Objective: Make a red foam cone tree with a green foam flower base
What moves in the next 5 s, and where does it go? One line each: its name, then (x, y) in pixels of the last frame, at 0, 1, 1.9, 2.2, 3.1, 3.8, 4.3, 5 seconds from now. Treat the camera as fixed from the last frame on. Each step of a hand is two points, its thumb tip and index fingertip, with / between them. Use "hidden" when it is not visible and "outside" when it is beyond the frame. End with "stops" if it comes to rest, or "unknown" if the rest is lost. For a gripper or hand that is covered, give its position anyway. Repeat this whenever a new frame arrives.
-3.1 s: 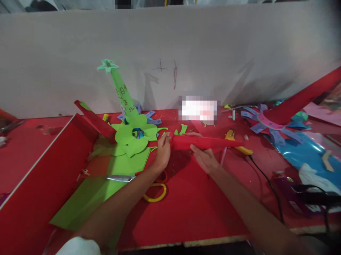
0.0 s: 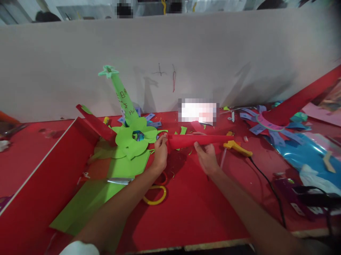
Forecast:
left hand: (167, 135)/(169, 138) (175, 139)/(174, 137) (170, 134)/(169, 136) (171, 134)/(171, 140) (173, 136)/(171, 138) (169, 135)/(169, 135) stops
right hand: (194, 141)/(196, 134) (205, 136)/(205, 137) (198, 139)/(197, 134) (194, 142)/(194, 136) (201, 137)/(200, 135) (196, 140)/(196, 134) (195, 141)/(194, 136) (193, 142)/(193, 137)

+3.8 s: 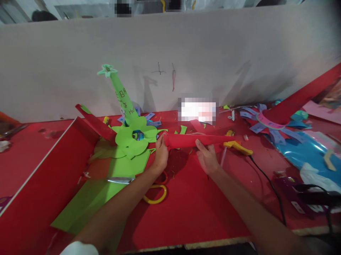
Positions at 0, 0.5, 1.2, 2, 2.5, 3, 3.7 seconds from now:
left hand: (169, 134)/(169, 135) (167, 132)/(168, 140) (168, 132)/(168, 143) (180, 141)/(178, 138) (176, 137)/(174, 138) unknown
right hand: (196, 140)/(195, 133) (195, 141)/(194, 135) (193, 141)/(193, 136) (203, 137)/(202, 136) (197, 146)/(200, 141) (194, 148)/(198, 143) (192, 143)/(193, 139)

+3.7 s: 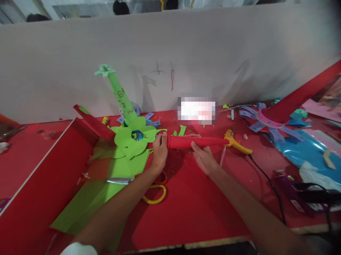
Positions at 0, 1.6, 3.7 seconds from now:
left hand: (166, 132)/(166, 142) (168, 134)/(169, 135) (165, 132)/(168, 138)

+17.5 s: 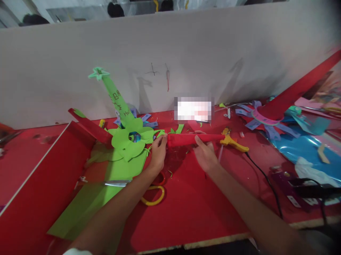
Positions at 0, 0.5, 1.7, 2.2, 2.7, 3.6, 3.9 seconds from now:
left hand: (167, 134)/(168, 141) (166, 134)/(167, 142) (163, 133)/(165, 140) (166, 133)/(166, 143) (157, 132)/(165, 135) (169, 134)/(168, 143) (162, 133)/(165, 141)

